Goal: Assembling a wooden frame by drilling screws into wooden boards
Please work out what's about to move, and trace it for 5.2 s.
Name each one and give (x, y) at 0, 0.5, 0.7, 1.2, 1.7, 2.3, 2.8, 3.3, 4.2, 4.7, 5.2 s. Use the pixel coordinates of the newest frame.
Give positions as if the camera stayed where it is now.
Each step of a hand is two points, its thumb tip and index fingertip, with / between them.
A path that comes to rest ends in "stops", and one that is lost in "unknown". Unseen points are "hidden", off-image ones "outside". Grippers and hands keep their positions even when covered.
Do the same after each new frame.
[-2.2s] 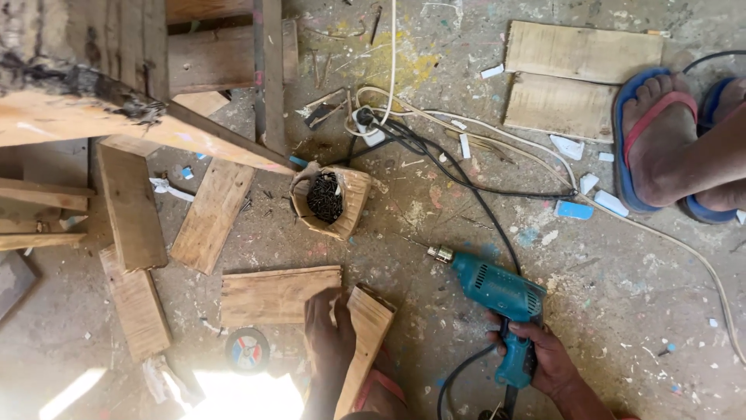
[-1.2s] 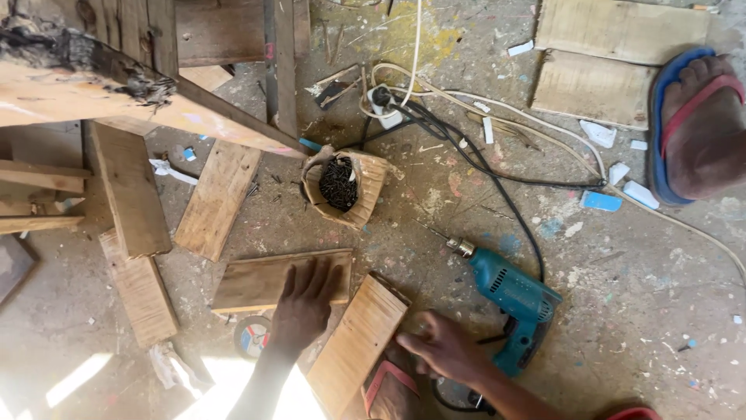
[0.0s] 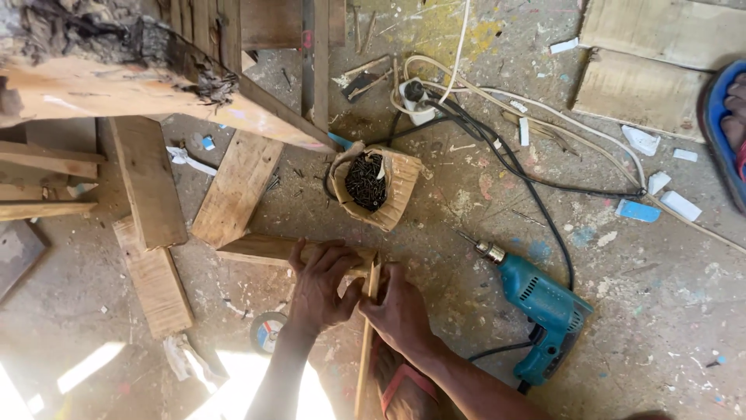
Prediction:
wooden board with a dark edge: (296, 253) (287, 258) (273, 269) (242, 291) (257, 302) (247, 313) (248, 297) (256, 288) (274, 277) stops
light wooden board: (367, 338) (361, 346) (353, 359) (314, 378) (325, 394) (290, 382) (270, 404) (305, 404) (287, 410) (287, 410) (289, 404)
left hand: (359, 284)/(360, 262) (353, 279)/(357, 264) (338, 290)/(344, 270) (316, 309)/(305, 276) (354, 352)/(308, 289) (342, 326)/(324, 293) (325, 343)/(285, 313) (349, 335)/(320, 320) (340, 343)/(316, 299) (336, 344)/(315, 299) (334, 336)/(314, 295)
right hand: (365, 300)/(382, 279) (346, 312)/(364, 255) (338, 320)/(352, 263) (321, 330)/(321, 275) (331, 331)/(328, 289) (317, 326)/(290, 294) (310, 312)/(329, 313) (321, 315)/(337, 307) (335, 328)/(357, 332) (342, 329)/(333, 317) (339, 313)/(328, 300)

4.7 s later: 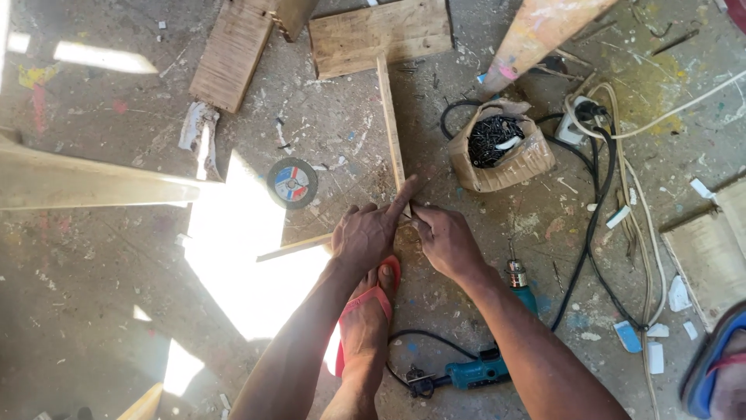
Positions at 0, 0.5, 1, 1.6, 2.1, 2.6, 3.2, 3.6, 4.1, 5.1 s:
teal electric drill: (521, 315) (521, 315) (521, 315) (521, 315) (521, 315) (521, 315) (521, 315) (521, 315) (503, 336) (535, 322)
light wooden board: (329, 238) (332, 236) (336, 232) (336, 234) (338, 233) (342, 229) (338, 229) (335, 237) (345, 238) (364, 226)
left hand: (383, 227)/(405, 179) (387, 219)/(405, 176) (401, 216)/(405, 173) (402, 217)/(413, 182) (407, 218)/(413, 189) (409, 210)/(411, 191) (403, 217)/(409, 192) (398, 213)/(405, 189) (398, 224)/(403, 197) (411, 214)/(418, 189)
right hand: (416, 220)/(409, 205) (424, 207)/(415, 190) (413, 213)/(414, 211) (411, 209)/(415, 213) (410, 212)/(413, 205) (415, 213)/(414, 202) (431, 234)/(430, 217) (502, 374)/(507, 378) (474, 356)/(484, 357) (413, 209)/(414, 206)

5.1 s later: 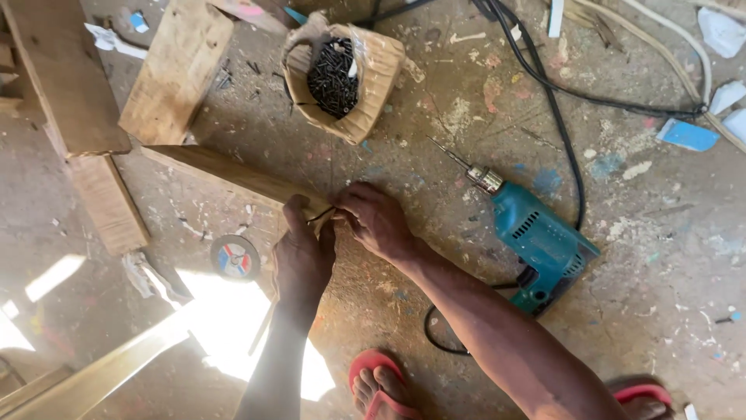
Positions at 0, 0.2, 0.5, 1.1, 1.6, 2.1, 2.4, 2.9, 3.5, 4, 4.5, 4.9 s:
wooden board with a dark edge: (238, 181) (235, 178) (234, 171) (233, 170) (229, 169) (233, 173) (230, 173) (227, 173) (230, 179) (218, 174) (234, 175) (244, 175)
light wooden board: (280, 286) (278, 284) (279, 280) (281, 281) (280, 284) (285, 290) (283, 292) (280, 295) (311, 295) (311, 290) (312, 291) (319, 293)
right hand: (337, 209)/(334, 206) (339, 212)/(336, 210) (347, 216)/(334, 207) (342, 213)/(328, 206) (336, 210)/(333, 211) (336, 210)/(336, 213) (330, 210)/(330, 212) (325, 208)/(329, 213) (340, 205)/(324, 198) (333, 209)/(327, 207) (338, 216)/(333, 218) (354, 233)/(344, 209)

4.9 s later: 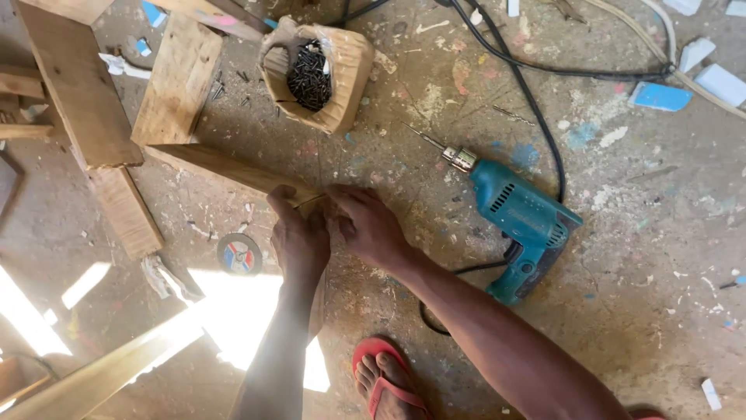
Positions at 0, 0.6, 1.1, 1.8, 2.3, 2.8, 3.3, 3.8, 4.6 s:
teal electric drill: (521, 213) (529, 195) (513, 207) (444, 237) (447, 239) (448, 242) (446, 242) (442, 242) (439, 241)
wooden board with a dark edge: (234, 171) (242, 165) (246, 162) (250, 158) (247, 158) (250, 160) (250, 161) (251, 158) (248, 168)
light wooden board: (317, 278) (322, 261) (325, 257) stops
left hand: (318, 208)/(293, 193) (316, 199)/(290, 181) (316, 201)/(290, 177) stops
right hand: (344, 217)/(331, 195) (522, 230)/(553, 229) (511, 253)/(506, 226) (453, 279)/(455, 250) (455, 283)/(457, 255) (454, 284)/(457, 257) (455, 284)/(452, 256) (449, 284)/(451, 257) (447, 282)/(447, 256)

